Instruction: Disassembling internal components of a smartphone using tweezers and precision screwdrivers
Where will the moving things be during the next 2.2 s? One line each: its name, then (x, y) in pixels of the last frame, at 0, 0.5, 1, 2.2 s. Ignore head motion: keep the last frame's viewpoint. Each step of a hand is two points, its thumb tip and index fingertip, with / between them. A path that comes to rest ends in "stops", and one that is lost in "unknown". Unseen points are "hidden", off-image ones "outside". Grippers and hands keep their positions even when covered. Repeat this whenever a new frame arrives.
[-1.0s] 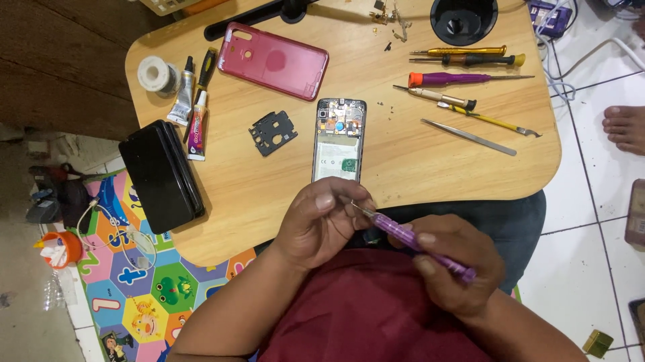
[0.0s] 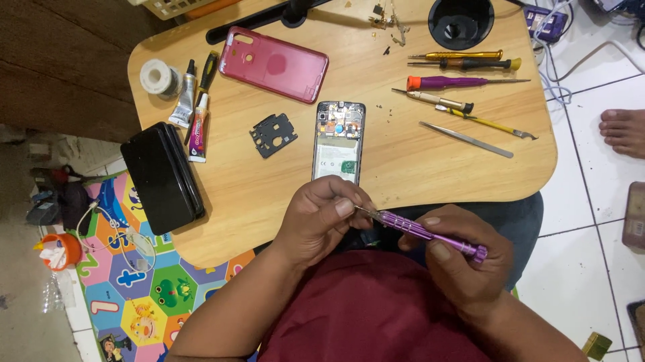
purple metal precision screwdriver: (424, 232) (430, 236) (441, 213) (422, 193)
left hand: (350, 206)/(352, 203) (356, 215)/(357, 211) (365, 220)/(363, 211) (313, 213)/(308, 197)
right hand: (432, 247)/(429, 224) (427, 252)/(431, 233) (443, 218)/(484, 197) (419, 196)/(462, 157)

